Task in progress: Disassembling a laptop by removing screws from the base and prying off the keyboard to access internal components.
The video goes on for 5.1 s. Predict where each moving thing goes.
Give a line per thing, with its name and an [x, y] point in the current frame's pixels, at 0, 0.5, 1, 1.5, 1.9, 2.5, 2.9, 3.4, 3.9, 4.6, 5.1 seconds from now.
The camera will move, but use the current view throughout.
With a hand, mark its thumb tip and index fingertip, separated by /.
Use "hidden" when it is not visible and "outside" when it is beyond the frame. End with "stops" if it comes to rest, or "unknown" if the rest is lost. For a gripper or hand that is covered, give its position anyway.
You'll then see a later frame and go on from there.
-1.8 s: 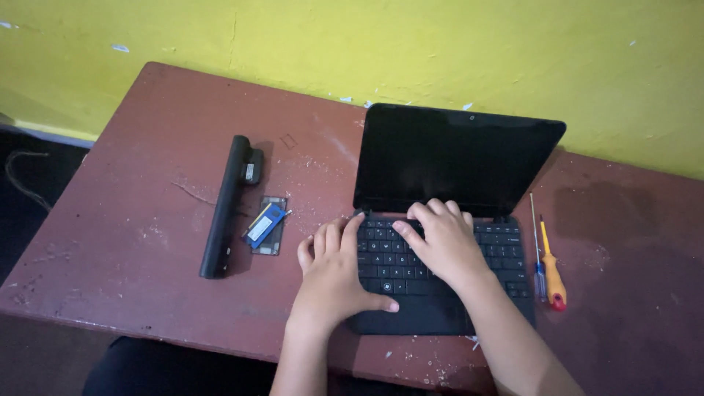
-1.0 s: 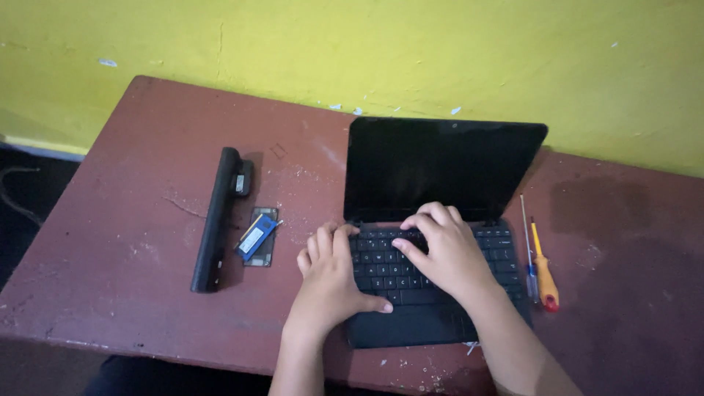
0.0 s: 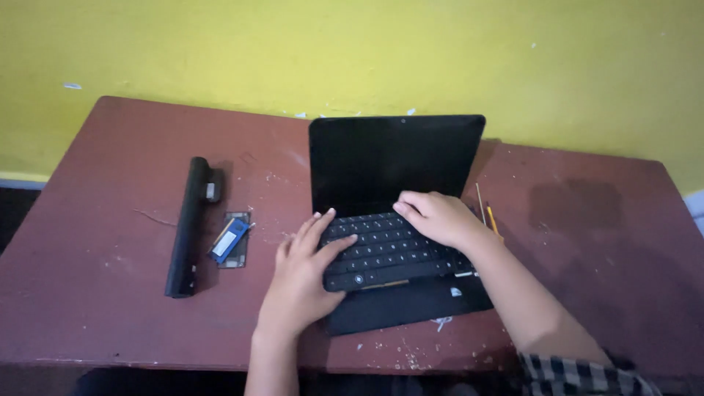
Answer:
black laptop keyboard with silver back: [396, 249] [412, 242] [411, 242] [411, 242] [406, 229] [414, 266] [573, 198] [582, 235] [572, 230] stops
orange screwdriver with red cap: [494, 223] [494, 223] [494, 223] [494, 223] [494, 223] [494, 223] [494, 223] [494, 223] [508, 252] [353, 193] [307, 186]
left hand: [342, 285]/[354, 239] [348, 268]/[359, 241] [345, 266]/[351, 238] [355, 262]/[363, 244] [350, 266]/[359, 260] [337, 255]/[343, 259] [335, 255]/[330, 245] [335, 257]/[327, 229] [328, 248]/[321, 224] [324, 279]/[312, 249] [323, 281]/[305, 261]
right hand: [398, 205]/[404, 217] [492, 301]/[493, 297] [442, 336]/[468, 275] [470, 317]/[481, 262] [495, 282]/[511, 257] [516, 274]/[541, 222] [657, 252]/[684, 231] [611, 285]/[641, 292] [517, 278]/[498, 267] [364, 205]/[374, 175] [342, 222]/[347, 186]

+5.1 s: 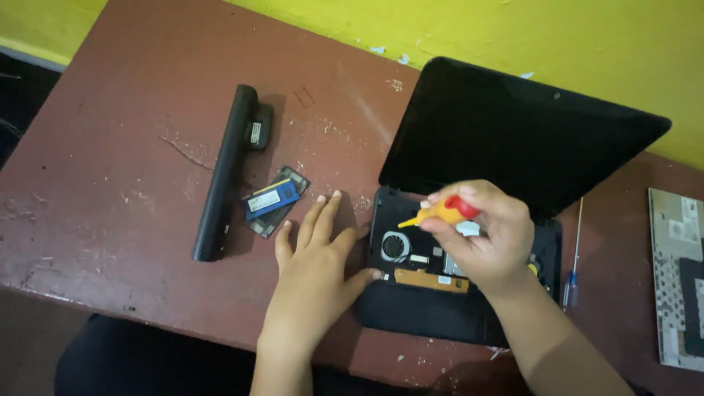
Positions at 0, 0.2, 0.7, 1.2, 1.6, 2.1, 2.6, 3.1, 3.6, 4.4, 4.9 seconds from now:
orange screwdriver with red cap: [442, 212] [440, 214] [426, 216] [424, 223] [429, 226] [423, 218] [425, 217] [426, 212] [433, 211] [430, 220] [419, 217]
left hand: [373, 277]/[356, 248] [376, 278]/[356, 250] [372, 276]/[364, 241] [376, 278]/[365, 234] [373, 274]/[376, 211] [372, 275]/[382, 219] [375, 270]/[374, 201] [379, 271]/[375, 207] [382, 266]/[376, 205] [375, 232]/[366, 193] [373, 231]/[358, 193]
right hand: [425, 227]/[458, 189] [414, 224]/[459, 194] [429, 225]/[428, 211] [440, 221]/[430, 216] [457, 234]/[430, 219] [460, 215]/[420, 193] [435, 226]/[424, 197] [457, 212]/[429, 194] [465, 209]/[438, 192] [444, 226]/[440, 212] [428, 213]/[429, 206]

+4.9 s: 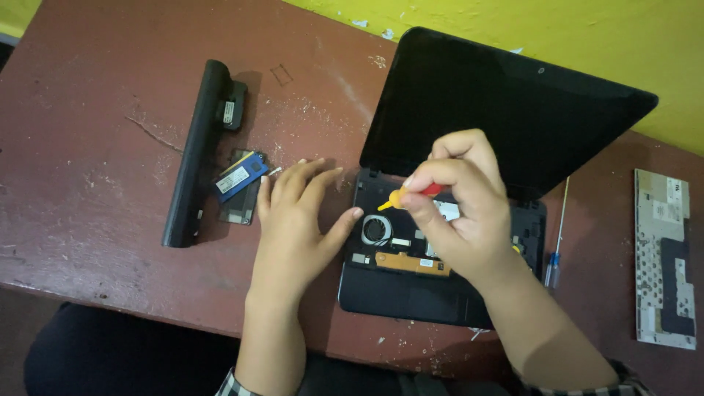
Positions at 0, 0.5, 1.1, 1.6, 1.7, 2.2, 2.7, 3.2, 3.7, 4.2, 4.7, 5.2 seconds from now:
orange screwdriver with red cap: [401, 197] [409, 188] [521, 205] [542, 197] [532, 199] [533, 178] [529, 191] [525, 187] [537, 192] [521, 203] [533, 194] [531, 201]
black laptop: [462, 185] [457, 184] [510, 195] [525, 203] stops
left hand: [356, 213]/[341, 174] [356, 241]/[349, 206] [407, 238]/[408, 208] [430, 238]/[430, 201] stops
right hand: [408, 192]/[410, 185] [414, 181]/[409, 168] [548, 209]/[533, 182] [547, 192]/[540, 173] [524, 192]/[531, 176] [554, 180]/[529, 149] [536, 204]/[534, 184] [548, 182]/[538, 163] [566, 192]/[544, 166] [521, 193]/[523, 182] [553, 193]/[541, 161] [566, 200]/[535, 188]

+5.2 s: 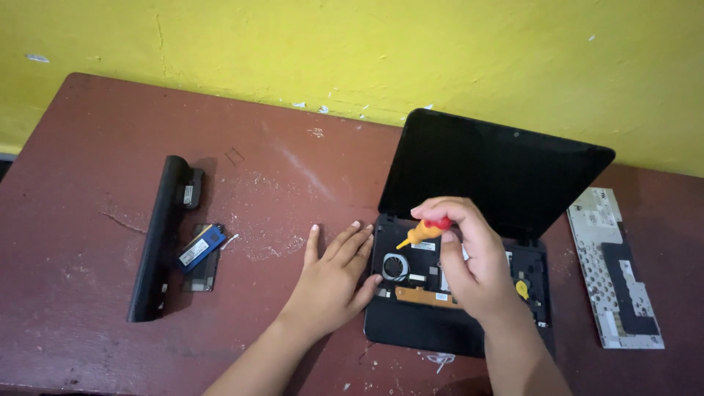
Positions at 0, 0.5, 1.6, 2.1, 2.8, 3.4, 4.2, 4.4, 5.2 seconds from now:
orange screwdriver with red cap: [424, 231] [437, 228] [508, 242] [488, 244] [472, 235] [475, 249] [483, 232] [485, 233] [468, 244]
left hand: [377, 278]/[371, 239] [376, 276]/[370, 233] [267, 275]/[264, 272] [250, 279]/[245, 274] [224, 316]/[231, 297] [227, 323]/[228, 306] [251, 305]/[236, 297] [299, 289]/[272, 276] [375, 274]/[361, 266]
right hand: [447, 226]/[426, 219] [456, 224]/[444, 206] [525, 238]/[533, 226] [484, 240]/[507, 228] [483, 240]/[476, 210] [500, 255]/[482, 238] [495, 233]/[487, 212] [481, 230]/[488, 221] [472, 249]/[474, 233]

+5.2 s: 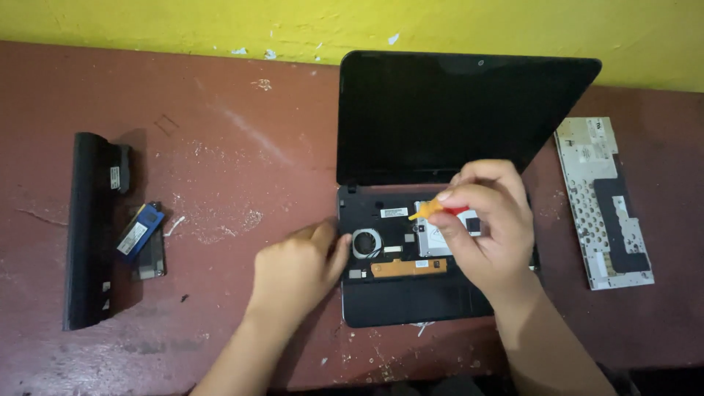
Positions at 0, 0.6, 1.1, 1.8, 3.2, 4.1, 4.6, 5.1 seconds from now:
orange screwdriver with red cap: [435, 208] [453, 202] [452, 202] [451, 204] [450, 204] [450, 197] [446, 207] [455, 200]
left hand: [343, 244]/[329, 236] [369, 330]/[353, 222] [369, 333]/[349, 221] [368, 332]/[347, 220] [368, 332]/[347, 219] [369, 329]/[347, 220] [368, 329]/[348, 220] [364, 336]/[348, 220]
right hand: [440, 213]/[441, 194] [479, 202]/[463, 190] [453, 201]/[466, 185] [456, 214]/[462, 191] [480, 214]/[463, 192] [461, 192]/[470, 177] [486, 213]/[466, 195] [458, 203]/[472, 175]

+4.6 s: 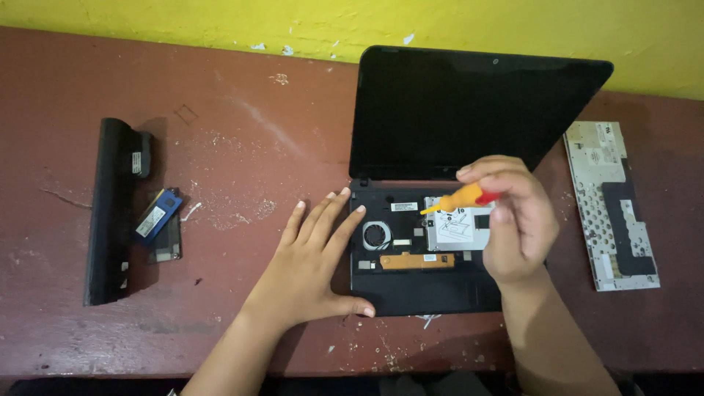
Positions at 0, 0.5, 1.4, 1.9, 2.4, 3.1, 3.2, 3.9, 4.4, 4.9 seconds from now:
orange screwdriver with red cap: [460, 198] [468, 192] [554, 266] [446, 237] [402, 237] [405, 236] [396, 244] [370, 261] [359, 261] [360, 258]
left hand: [377, 318]/[361, 211] [374, 324]/[361, 211] [199, 295]/[208, 280] [196, 283]/[194, 265] [213, 272]/[205, 264] [194, 280]/[189, 263] [191, 277]/[183, 263] [373, 333]/[342, 223] stops
right hand: [499, 204]/[480, 187] [471, 195]/[486, 168] [575, 267]/[627, 255] [449, 241]/[472, 214] [399, 238]/[413, 207] [385, 244]/[417, 212] [370, 255]/[401, 221] [388, 251]/[367, 249] [379, 265]/[370, 263] [364, 259]/[364, 253]

